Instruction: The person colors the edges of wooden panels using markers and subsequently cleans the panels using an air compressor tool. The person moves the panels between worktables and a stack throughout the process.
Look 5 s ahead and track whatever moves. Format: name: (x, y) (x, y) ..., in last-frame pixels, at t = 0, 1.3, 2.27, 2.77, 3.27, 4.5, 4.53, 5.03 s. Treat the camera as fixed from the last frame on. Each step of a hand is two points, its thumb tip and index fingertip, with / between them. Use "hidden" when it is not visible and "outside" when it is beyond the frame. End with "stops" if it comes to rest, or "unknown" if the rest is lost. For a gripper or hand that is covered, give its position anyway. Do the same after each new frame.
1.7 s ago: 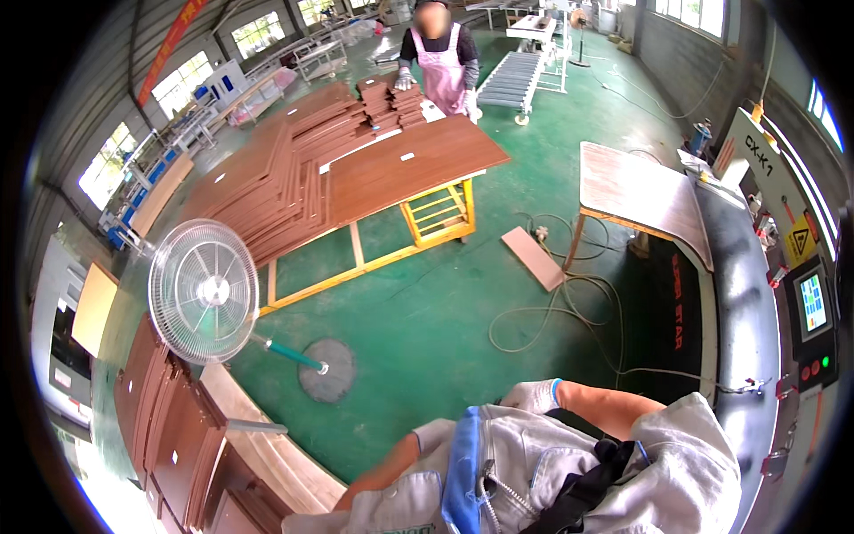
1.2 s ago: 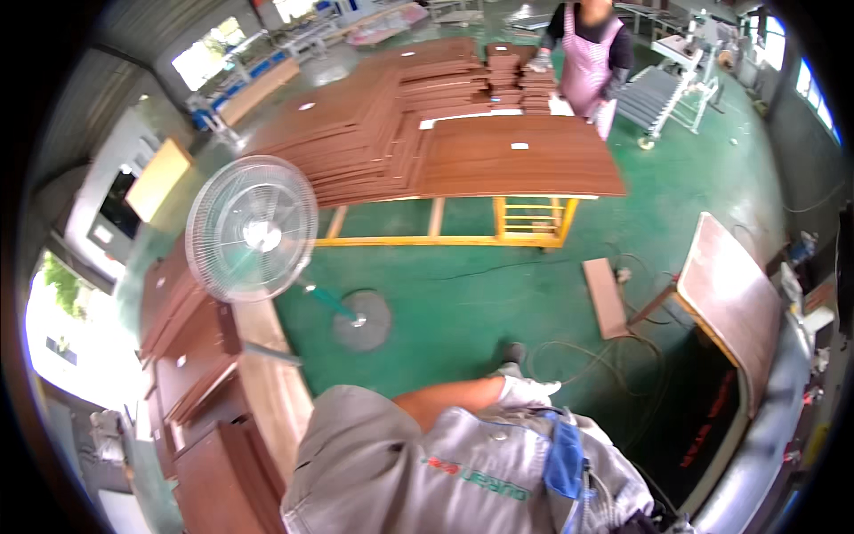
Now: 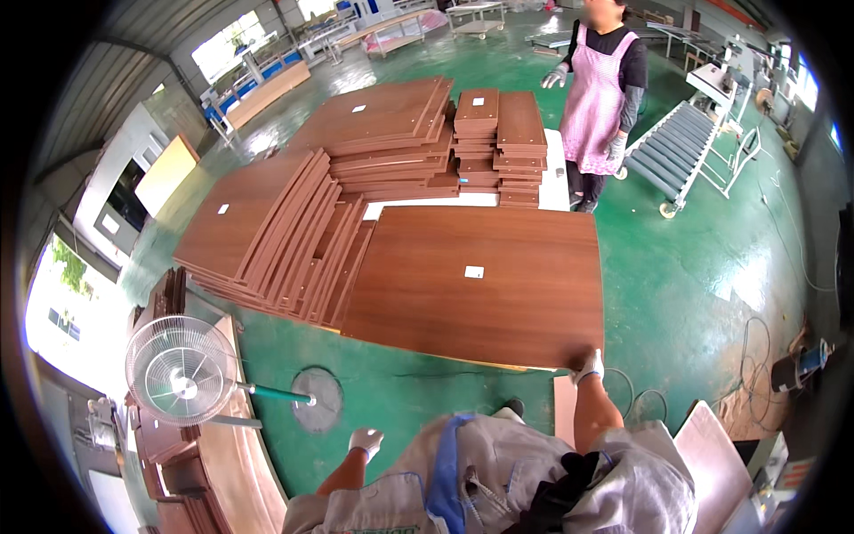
large brown wooden panel: (474, 280) (539, 212) (541, 211) (506, 216) (461, 227) (471, 343) (472, 345) (345, 393)
left hand: (378, 432)/(377, 436) (474, 108)/(449, 126) (437, 117)/(426, 129) (464, 124)/(453, 147) (284, 185)/(283, 194) (332, 396)/(333, 410) (329, 397)/(331, 412) (296, 525)/(313, 526)
right hand: (596, 348)/(584, 352) (736, 235)/(726, 241) (635, 300)/(626, 313) unknown

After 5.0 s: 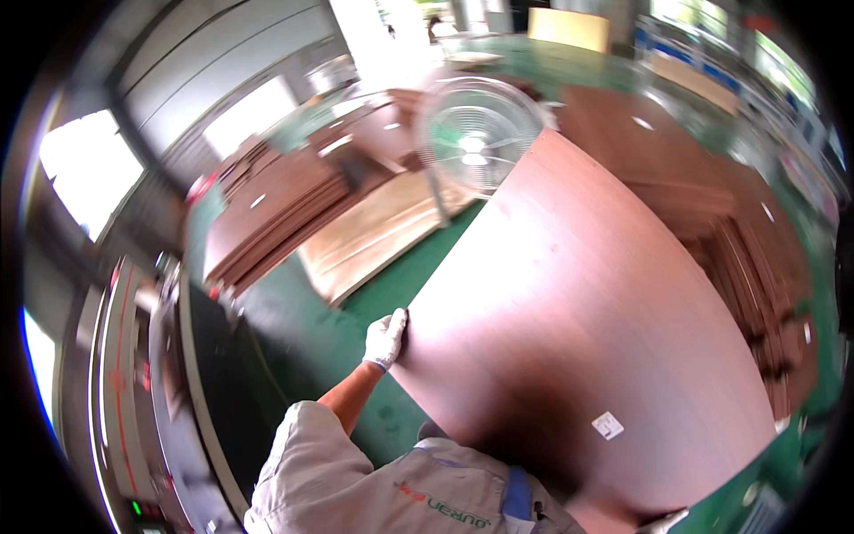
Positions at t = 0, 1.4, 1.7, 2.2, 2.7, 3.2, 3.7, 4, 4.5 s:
large brown wooden panel: (587, 340) (186, 171) (190, 149) (248, 201) (258, 187) (280, 217) (282, 196) (288, 188) (305, 182)
left hand: (403, 313)/(404, 326) (203, 309)/(206, 323) (205, 298)/(204, 308) (248, 322)/(251, 321) (301, 301)/(299, 305) (331, 289)/(329, 293) (341, 287)/(337, 291) (347, 286)/(344, 289) (359, 288)/(355, 290)
right hand: (686, 512)/(681, 506) (336, 168)/(353, 164) (324, 179)/(340, 165) (363, 208)/(380, 217) (385, 186)/(391, 195) (399, 178)/(404, 186) (403, 178)/(408, 186) (408, 185)/(413, 193) (412, 201)/(417, 208)

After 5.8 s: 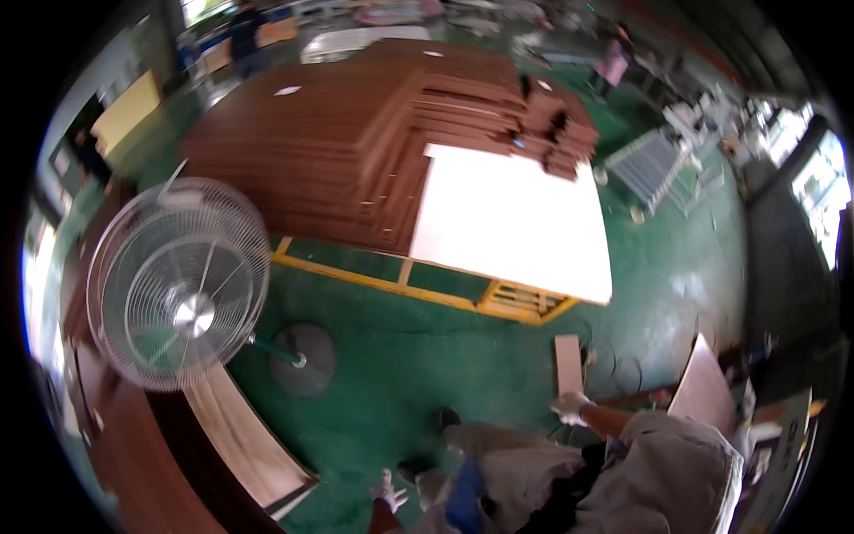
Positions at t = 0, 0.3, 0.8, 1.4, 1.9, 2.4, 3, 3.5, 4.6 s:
yellow cart with white top: (454, 220) (454, 220) (454, 220) (454, 220) (456, 208) (470, 202) (482, 249) (481, 238) (486, 182)
left hand: (372, 471)/(384, 475) (333, 406)/(342, 410) (342, 292)/(367, 296) (343, 276)/(359, 271) (354, 271)/(369, 255) (355, 282)/(370, 272) (346, 254)/(358, 243) (353, 258)/(361, 246) (442, 289)/(450, 294)
right hand: (560, 414)/(553, 411) (527, 389)/(528, 392) (529, 299)/(522, 314) (534, 296)/(516, 303) (545, 285)/(530, 292) (540, 282)/(531, 286) (552, 265)/(544, 271) (555, 266)/(547, 271) (512, 294)/(507, 298)

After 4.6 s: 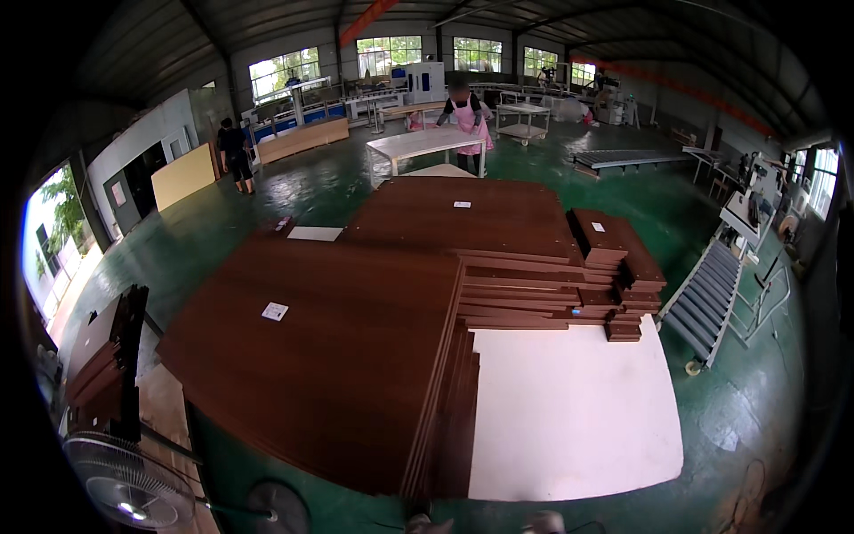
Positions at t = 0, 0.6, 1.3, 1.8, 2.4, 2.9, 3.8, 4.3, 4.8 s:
yellow cart with white top: (514, 394) (509, 404) (509, 404) (507, 402) (509, 410) (484, 447) (525, 422) stops
left hand: (449, 500)/(460, 503) (464, 528)/(461, 530) (494, 522)/(493, 533) (419, 492)/(424, 490) (432, 447)/(436, 434) (371, 486)/(390, 477) outside outside outside
right hand: (532, 517)/(527, 518) outside outside (572, 495)/(562, 500) (581, 466)/(575, 474) (550, 491)/(546, 505) unknown

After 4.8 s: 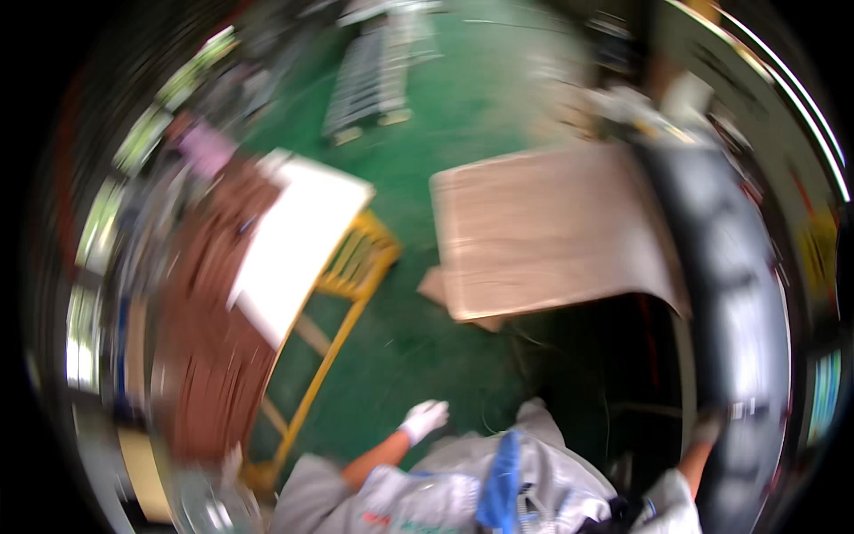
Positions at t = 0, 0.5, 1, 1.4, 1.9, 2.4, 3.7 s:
air blow gun with hose: (738, 410) (355, 434) (274, 395) (251, 344) (145, 324) (167, 328) outside
medium brown wooden panel: (162, 394) (162, 394) (162, 394) (162, 401) (173, 413) (193, 415) outside
left hand: (437, 408)/(438, 414) (342, 442)/(350, 432) (251, 398)/(251, 396) (192, 371)/(182, 363) (215, 411)/(208, 407) (224, 478)/(222, 470) outside
right hand: (699, 400)/(694, 404) (423, 431)/(422, 435) (303, 407)/(304, 405) (265, 335)/(270, 351) (157, 325)/(171, 322) (174, 320)/(183, 312) outside

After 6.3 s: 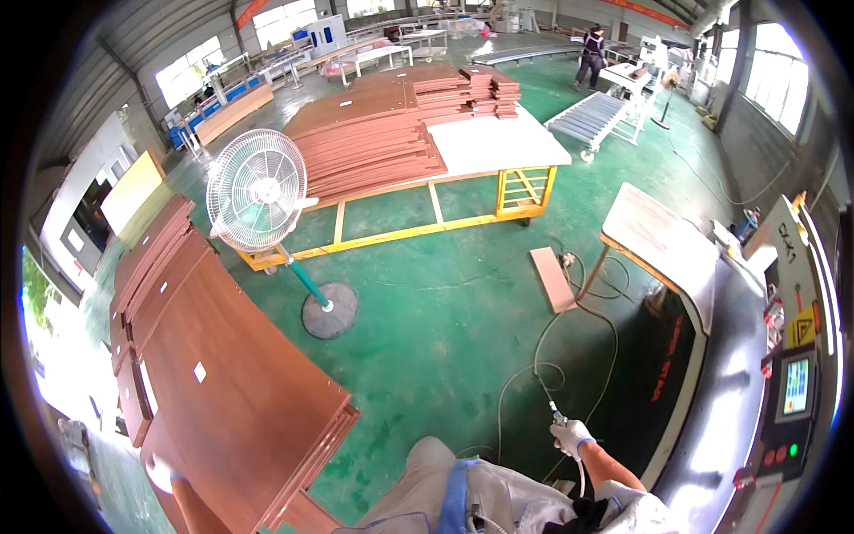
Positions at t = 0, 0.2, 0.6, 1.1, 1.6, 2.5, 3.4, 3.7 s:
air blow gun with hose: (556, 414) (540, 380) (601, 392) (560, 335) (531, 223) (448, 124) (553, 202) (621, 276)
medium brown wooden panel: (350, 107) (350, 107) (350, 107) (360, 105) (347, 112) (394, 99) (478, 133) (564, 194)
left hand: (150, 457)/(149, 457) (204, 328)/(203, 322) (382, 191)/(384, 189) (390, 135)/(388, 142) (368, 133)/(376, 143) (357, 135)/(357, 140) (389, 139)/(383, 153) (475, 159)/(472, 168)
right hand: (549, 431)/(553, 439) (540, 397)/(546, 399) (587, 385)/(585, 396) (550, 334)/(553, 342) (525, 226)/(523, 236) (442, 130)/(440, 139) (541, 205)/(534, 210) (607, 273)/(593, 280)

